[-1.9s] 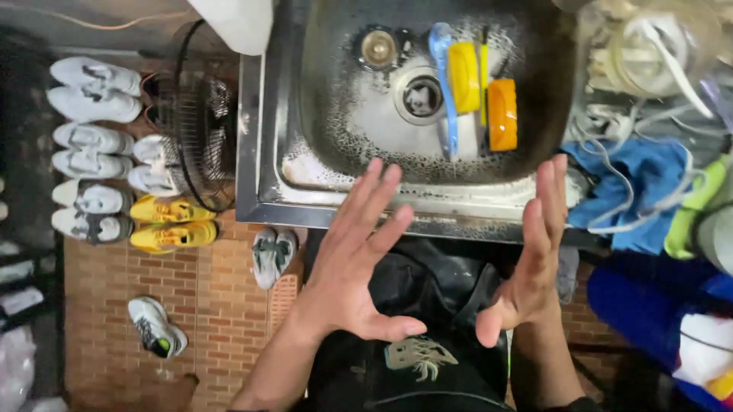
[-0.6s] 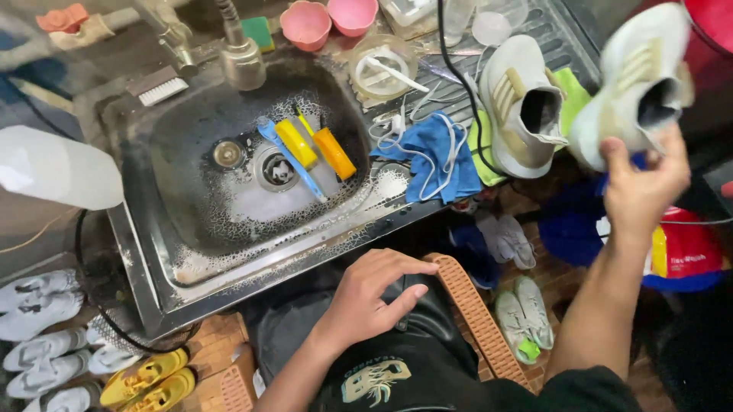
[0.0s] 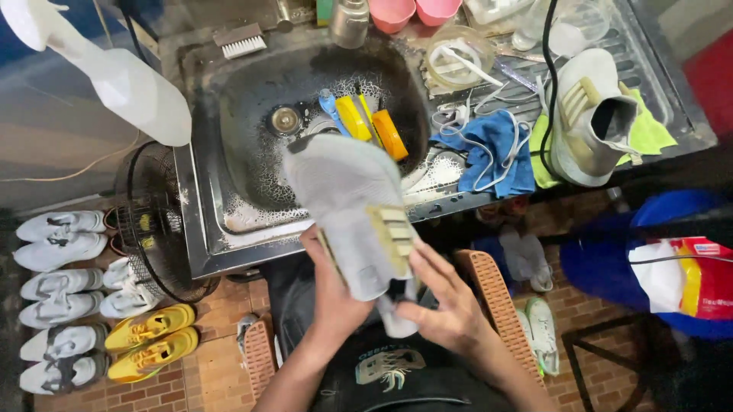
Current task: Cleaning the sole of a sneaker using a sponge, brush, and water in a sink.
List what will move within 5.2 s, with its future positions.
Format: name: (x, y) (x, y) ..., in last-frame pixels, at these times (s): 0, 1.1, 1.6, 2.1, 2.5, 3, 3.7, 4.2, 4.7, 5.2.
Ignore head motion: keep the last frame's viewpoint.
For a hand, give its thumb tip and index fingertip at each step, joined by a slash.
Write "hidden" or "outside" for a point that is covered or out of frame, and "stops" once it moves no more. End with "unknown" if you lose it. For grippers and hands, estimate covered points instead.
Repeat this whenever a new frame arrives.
white sneaker with beige stripes: (349, 217) (455, 233) (440, 221) (359, 203) (307, 204) (267, 186) (309, 175) (307, 180) (280, 200) (269, 205)
black cable: (553, 80) outside (660, 30) (593, 10) hidden hidden hidden hidden hidden hidden
left hand: (385, 268)/(334, 229) (435, 252)/(424, 225) (418, 241)/(407, 214) (341, 237)/(327, 202) (290, 243)/(261, 203) (272, 233)/(232, 176) (289, 242)/(301, 257) (295, 261)/(298, 257) (255, 231)/(289, 217) (226, 244)/(256, 176)
right hand: (414, 300)/(394, 306) outside (680, 103)/(683, 94) unknown

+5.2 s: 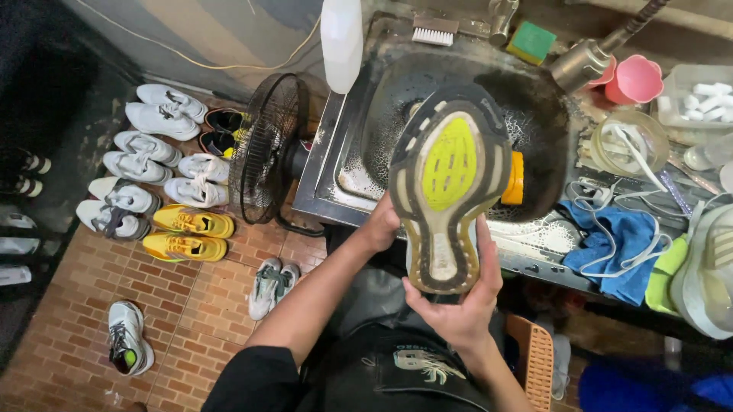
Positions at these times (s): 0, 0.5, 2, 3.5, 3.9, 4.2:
white sneaker with beige stripes: (447, 189) (469, 132) (430, 94) stops
yellow scrub brush: (488, 142) (488, 142) (482, 68) (526, 113) (534, 110) (536, 110)
left hand: (398, 202)/(435, 156) (450, 177)/(466, 117) (403, 86)/(425, 78) (415, 101)/(427, 74) stops
right hand: (407, 280)/(493, 239) (464, 224)/(498, 202) (482, 72)/(518, 12) (575, 90)/(543, 95) (584, 87)/(555, 90) (586, 86)/(555, 89)

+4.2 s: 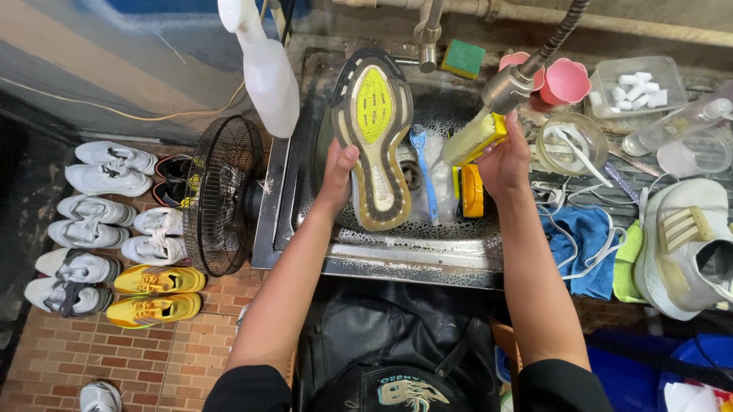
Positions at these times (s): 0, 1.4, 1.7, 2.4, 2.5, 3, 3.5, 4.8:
white sneaker with beige stripes: (373, 137) (374, 139) (374, 139) (390, 132) (402, 117) (444, 103) (373, 130) (370, 123)
yellow scrub brush: (476, 138) (473, 133) (477, 135) (475, 144) (475, 145) (476, 144) (447, 145) (454, 185)
left hand: (355, 149)/(365, 118) (356, 149)/(366, 119) (355, 149)/(365, 119) (370, 124)/(398, 119) (382, 107)/(412, 105) (420, 94)/(448, 95) (354, 129)/(377, 115) (354, 135)/(355, 104)
right hand: (519, 110)/(491, 115) (511, 116)/(493, 129) (520, 110)/(498, 120) (506, 116)/(488, 123) (506, 116)/(490, 125) (495, 117)/(485, 130) (429, 161)/(447, 129) (439, 198)/(458, 168)

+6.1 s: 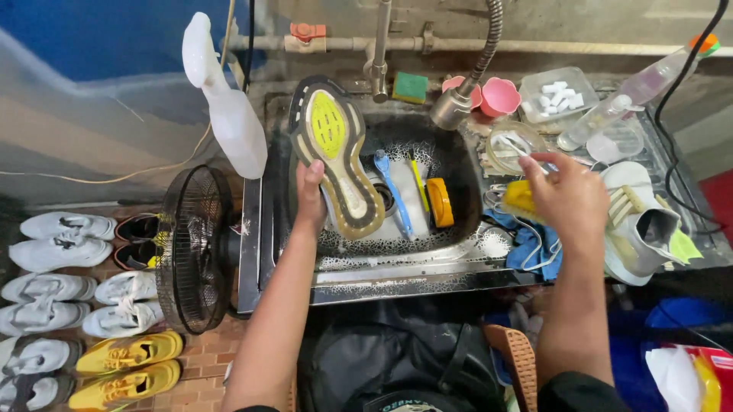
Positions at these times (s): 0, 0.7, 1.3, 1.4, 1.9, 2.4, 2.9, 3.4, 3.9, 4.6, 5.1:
white sneaker with beige stripes: (336, 158) (332, 156) (338, 159) (340, 160) (347, 168) (356, 167) (364, 173) (359, 172) (359, 188) (366, 186) (371, 182)
yellow scrub brush: (521, 198) (575, 195) (566, 201) (568, 190) (506, 142) (531, 127) (516, 131) (523, 124) (438, 152) (406, 150) (418, 139)
white long-handled spoon: (525, 153) (573, 145) (560, 159) (559, 158) (564, 164) (569, 170) stops
left hand: (322, 162)/(325, 136) (318, 164)/(325, 143) (322, 164)/(330, 141) (321, 165)/(325, 138) (320, 154)/(347, 144) (337, 167)/(346, 142) (347, 171)/(355, 146) (341, 160)/(360, 163) (363, 179)/(368, 157) (378, 167)/(382, 158) (380, 161)/(382, 151)
right hand: (521, 165)/(531, 163) (590, 169)/(596, 177) (565, 172)/(585, 183) (561, 168)/(590, 181) (512, 152)/(509, 134) (525, 139)/(535, 122) (507, 131)/(525, 135) (516, 130)/(530, 132) (431, 152)/(442, 158) (396, 158)/(414, 172) (406, 149)/(415, 160)

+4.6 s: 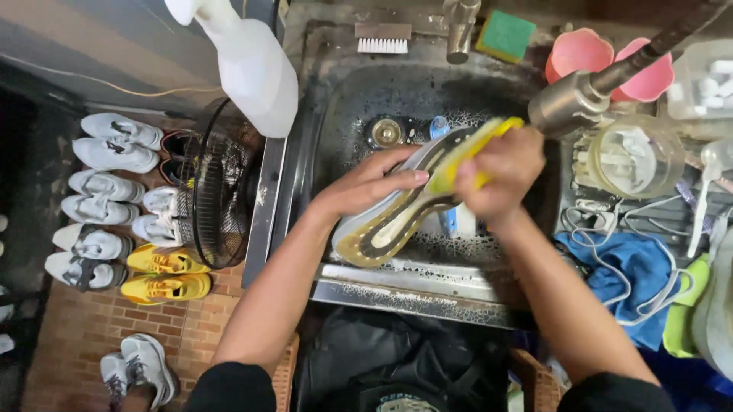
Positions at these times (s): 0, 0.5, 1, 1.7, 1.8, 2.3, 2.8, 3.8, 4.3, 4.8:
white sneaker with beige stripes: (407, 197) (414, 192) (406, 193) (412, 163) (411, 166) (407, 169) (402, 166) (401, 150) (407, 147) (404, 191)
yellow scrub brush: (475, 154) (499, 137) (489, 148) (438, 179) (452, 160) (393, 217) (406, 207) (451, 153) (421, 205) (452, 169)
left hand: (428, 181)/(439, 156) (432, 173)/(441, 146) (426, 183)/(429, 150) (404, 139)/(413, 117) (407, 139)/(413, 117) (415, 127)/(417, 120) (416, 131)/(416, 121) (397, 113)/(405, 107) (404, 111)/(411, 103) (431, 152)/(437, 145)
right hand: (458, 165)/(478, 184) (477, 150)/(485, 164) (477, 163)/(482, 180) (426, 184)/(449, 197) (428, 183)/(452, 197) (382, 237)/(413, 244) (395, 212)/(420, 225) (415, 192)/(441, 202) (396, 235)/(425, 238) (445, 183)/(456, 194)

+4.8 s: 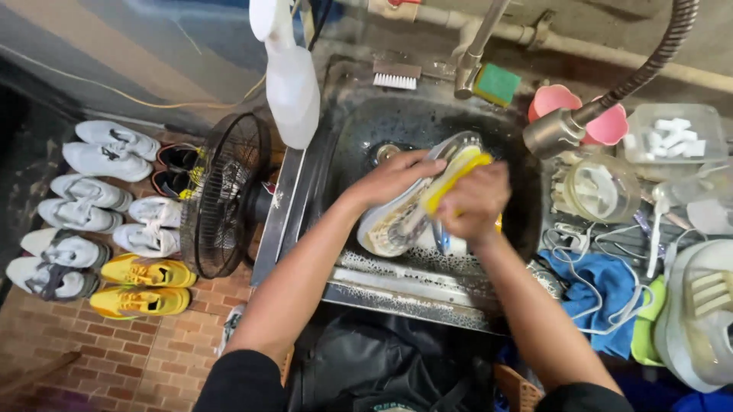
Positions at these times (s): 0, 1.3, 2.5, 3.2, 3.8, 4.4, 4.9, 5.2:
white sneaker with beige stripes: (415, 197) (424, 195) (424, 201) (429, 182) (416, 169) (409, 165) (417, 167) (427, 177)
yellow scrub brush: (456, 181) (482, 165) (483, 165) (439, 200) (417, 223) (411, 229) (430, 200) (431, 204)
left hand: (442, 163)/(443, 161) (444, 186)/(454, 168) (446, 198)/(454, 179) (435, 156)/(436, 141) (426, 133)/(429, 129) (417, 127)/(412, 123) (436, 146)/(424, 131) (447, 155)/(444, 146)
right hand: (450, 191)/(458, 204) (502, 151)/(499, 166) (504, 152)/(498, 168) (428, 200)/(439, 208) (410, 234)/(438, 240) (407, 249)/(430, 249) (417, 206)/(439, 215) (427, 210)/(448, 214)

